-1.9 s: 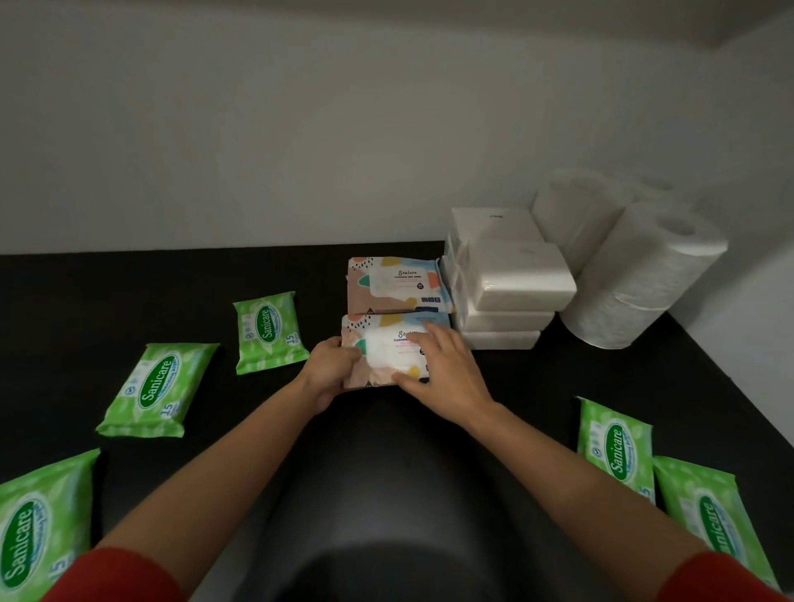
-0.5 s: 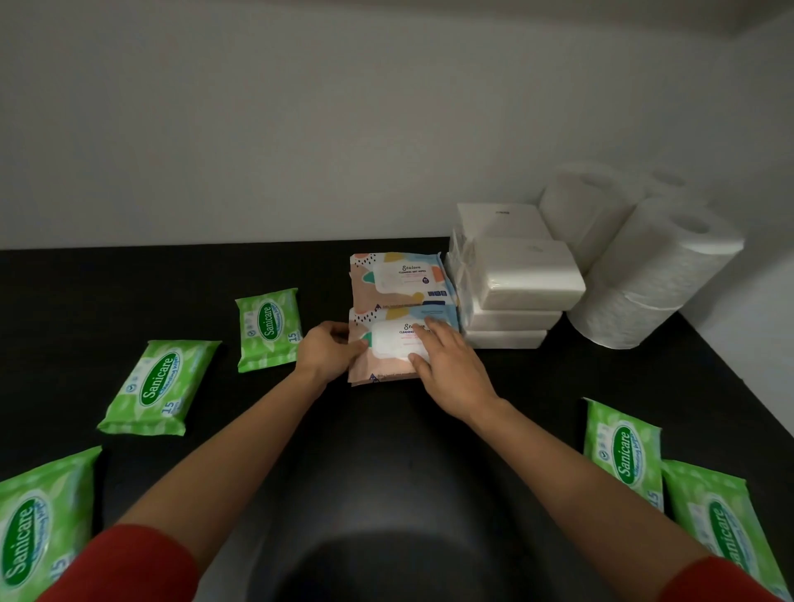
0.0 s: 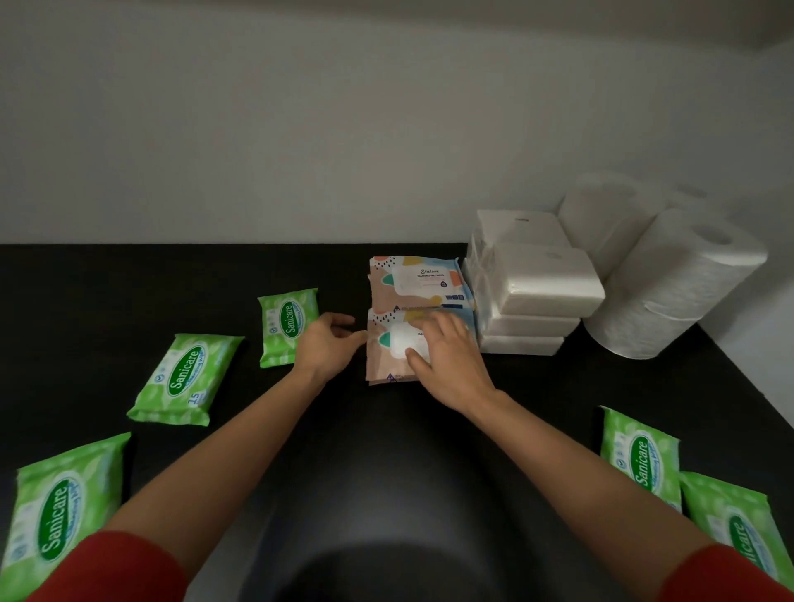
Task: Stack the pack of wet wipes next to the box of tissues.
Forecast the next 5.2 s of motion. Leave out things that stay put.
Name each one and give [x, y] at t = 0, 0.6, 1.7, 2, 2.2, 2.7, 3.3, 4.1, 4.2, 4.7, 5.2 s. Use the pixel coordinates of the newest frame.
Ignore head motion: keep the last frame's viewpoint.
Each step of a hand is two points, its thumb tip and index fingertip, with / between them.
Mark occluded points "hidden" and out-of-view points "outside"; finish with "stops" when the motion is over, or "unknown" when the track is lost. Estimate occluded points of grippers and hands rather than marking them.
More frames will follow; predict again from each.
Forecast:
green Sanicare wipes pack: [288, 325] [288, 325] [302, 299] [299, 293] [312, 292] [317, 290] [319, 286] [300, 292] stops
green Sanicare wipes pack: [186, 377] [186, 377] [186, 377] [186, 377] [186, 377] [186, 377] [186, 377] [186, 377] [186, 377] [200, 379] [244, 348]
left hand: [365, 330]/[350, 317] [286, 326]/[269, 309] [296, 315]/[290, 316] [291, 292]/[285, 292] [299, 292]/[300, 292] [307, 294]/[286, 278] [306, 287]/[297, 271] [245, 320]/[229, 293] [240, 336]/[218, 302] [234, 355]/[208, 325] [258, 301]/[233, 321]
right hand: [407, 347]/[411, 314] [315, 344]/[324, 313] [301, 315]/[300, 309] [305, 312]/[327, 291] [304, 325]/[328, 292] [305, 335]/[331, 293] [309, 336]/[332, 290] [259, 342]/[276, 312] [255, 351]/[270, 319] [246, 362]/[263, 330] [247, 343]/[258, 336]

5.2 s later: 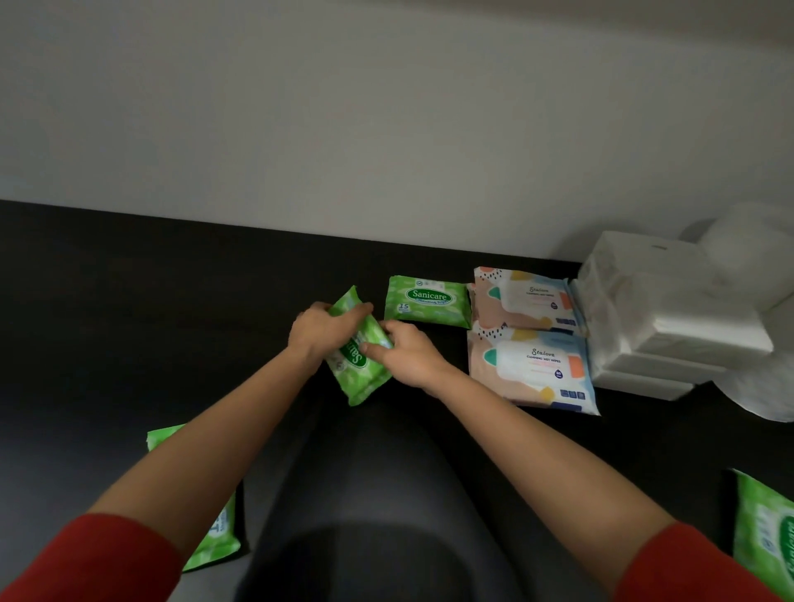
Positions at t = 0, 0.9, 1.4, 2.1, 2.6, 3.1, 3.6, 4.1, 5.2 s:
green Sanicare wipes pack: [356, 348] [417, 284] [422, 269] [429, 283] [432, 287] [431, 290] [430, 291] [430, 292] [437, 303]
green Sanicare wipes pack: [767, 531] [767, 531] [767, 531] [767, 531] [767, 531] [767, 531] [767, 531] [767, 531] outside
left hand: [371, 301]/[336, 316] [409, 293]/[413, 289] [401, 275]/[401, 272] [415, 275]/[411, 280] [412, 275]/[396, 277] [405, 288]/[392, 281] [404, 291]/[394, 285] [401, 282]/[389, 273] [710, 499]/[679, 458]
right hand: [358, 343]/[363, 335] [423, 286]/[427, 285] [440, 272]/[446, 274] [432, 309]/[434, 280] [431, 319]/[438, 281] [426, 320]/[432, 283] [425, 322]/[431, 282] [425, 320]/[430, 286] [759, 518]/[781, 479]

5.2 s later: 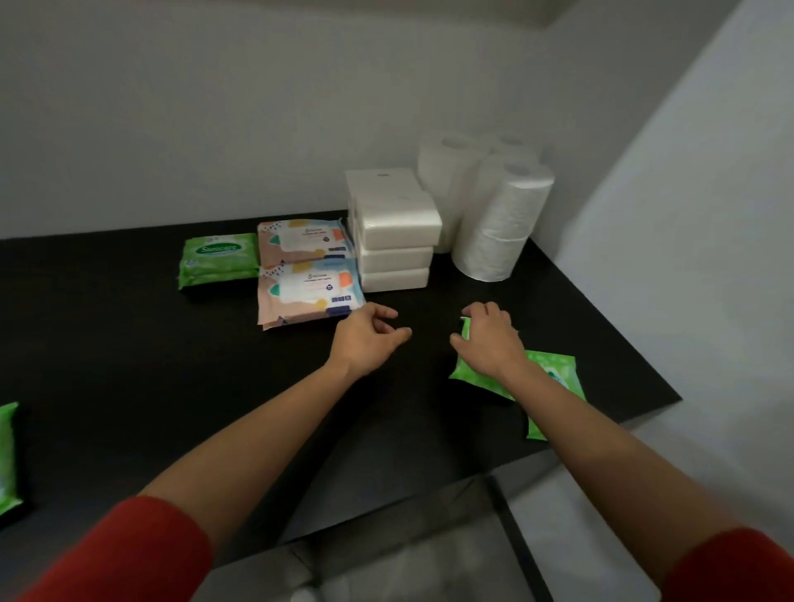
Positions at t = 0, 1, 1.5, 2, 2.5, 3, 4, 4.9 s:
green Sanicare wipes pack: [484, 362] [467, 346] [416, 317] [281, 272] [204, 232] [210, 237] [212, 243] [215, 245]
left hand: [408, 327]/[395, 311] [448, 371]/[441, 361] [373, 340]/[389, 325] [257, 284]/[263, 281] [174, 232]/[184, 235] [187, 236]/[195, 241] [186, 247]/[173, 243] [341, 287]/[330, 276]
right hand: [451, 334]/[467, 307] [451, 349]/[483, 334] [417, 309]/[420, 301] [288, 266]/[293, 260] [237, 237]/[258, 224] [231, 244]/[231, 225] [224, 256]/[225, 234] [379, 302]/[384, 283]

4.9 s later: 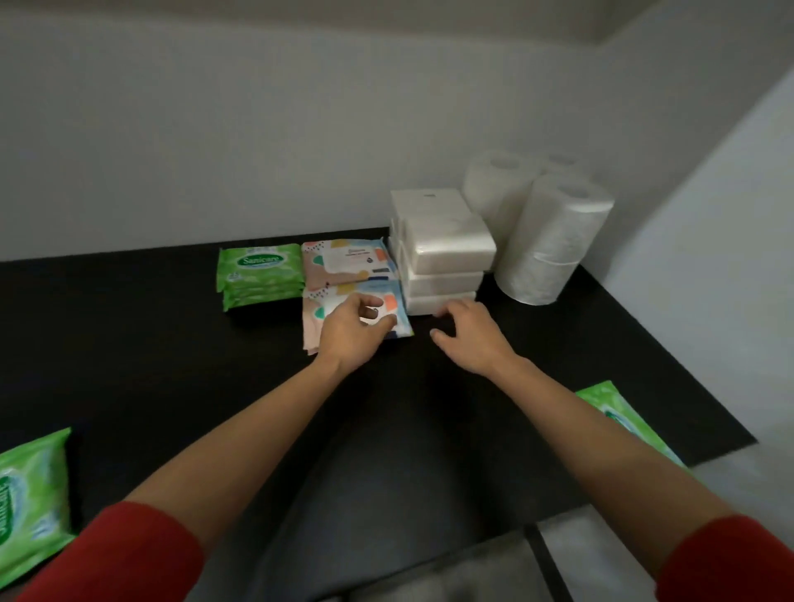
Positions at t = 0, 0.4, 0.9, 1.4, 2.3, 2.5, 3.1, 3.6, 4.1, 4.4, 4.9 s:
green Sanicare wipes pack: [624, 422] [624, 422] [594, 435] [422, 374] [232, 325] [240, 320] [254, 320] [254, 317] [250, 317] [244, 330] [244, 330]
left hand: [393, 314]/[380, 302] [488, 364]/[476, 347] [508, 387]/[491, 366] [421, 390]/[419, 368] [208, 324]/[189, 312] [220, 322]/[203, 312] [236, 326]/[220, 309] [235, 323]/[219, 307] [221, 315]/[212, 304] [214, 333]/[203, 317] [148, 431]/[115, 398]
right hand: [430, 330]/[434, 309] [547, 395]/[575, 351] [551, 415]/[589, 371] [413, 327]/[438, 337] [267, 319]/[272, 302] [255, 334]/[254, 310] [267, 349]/[266, 317] [291, 337]/[267, 315] [261, 334]/[264, 310] [251, 349]/[263, 323] [185, 441]/[196, 400]

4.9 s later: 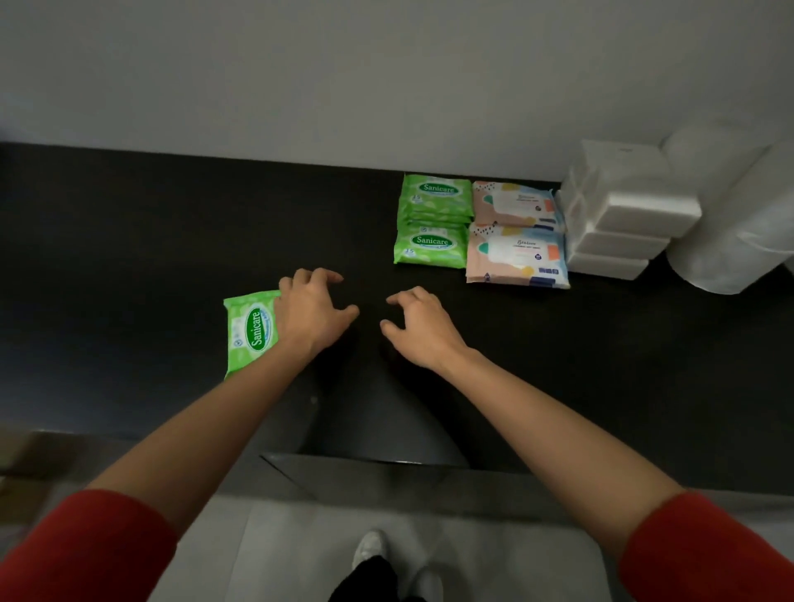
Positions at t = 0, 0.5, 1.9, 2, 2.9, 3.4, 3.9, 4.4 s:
green Sanicare wipes pack: [257, 330] [273, 328] [420, 237] [423, 240] stops
left hand: [354, 304]/[333, 273] [302, 331]/[271, 293] [406, 231]/[377, 211] [410, 235]/[384, 212] [409, 230]/[399, 238] [409, 230]/[394, 235] [409, 229]/[394, 234] [409, 235]/[392, 234]
right hand: [382, 319]/[388, 292] [341, 319]/[349, 294] [471, 213]/[478, 200] [464, 219]/[468, 205] [447, 248]/[447, 226] [443, 261]/[445, 229] [446, 257]/[443, 231] [432, 254]/[440, 226]

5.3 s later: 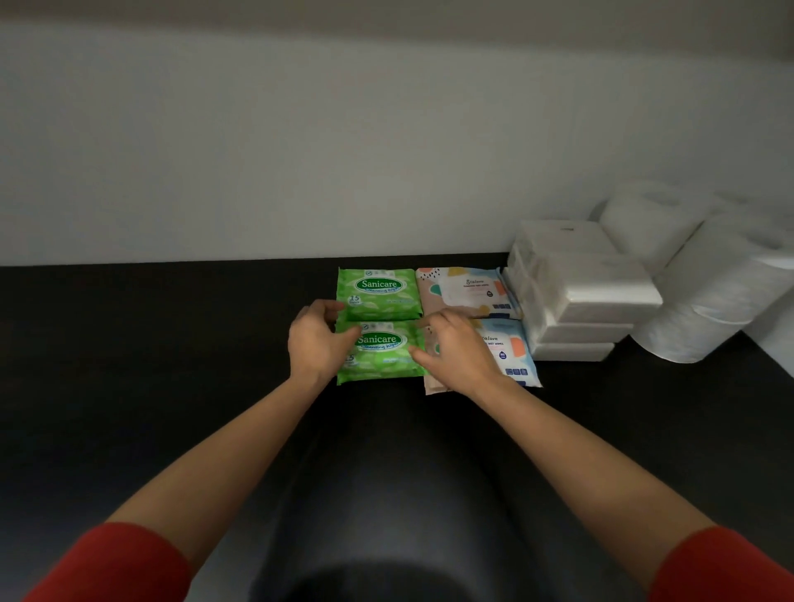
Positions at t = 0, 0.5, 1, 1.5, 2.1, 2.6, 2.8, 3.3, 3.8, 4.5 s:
left hand: [359, 325]/[342, 305] [439, 358]/[419, 319] [457, 380]/[446, 340] [462, 386]/[446, 324] [440, 362]/[417, 316] [344, 341]/[329, 334] [343, 343]/[333, 341] [347, 345]/[337, 346] [344, 345]/[340, 345] [346, 337]/[326, 338]
right hand: [410, 345]/[418, 319] [473, 349]/[485, 323] [498, 360]/[512, 335] [488, 358]/[494, 328] [474, 346]/[470, 321] [398, 360]/[394, 332] [401, 360]/[392, 332] [400, 360]/[391, 332] [398, 360]/[391, 333] [394, 351]/[394, 331]

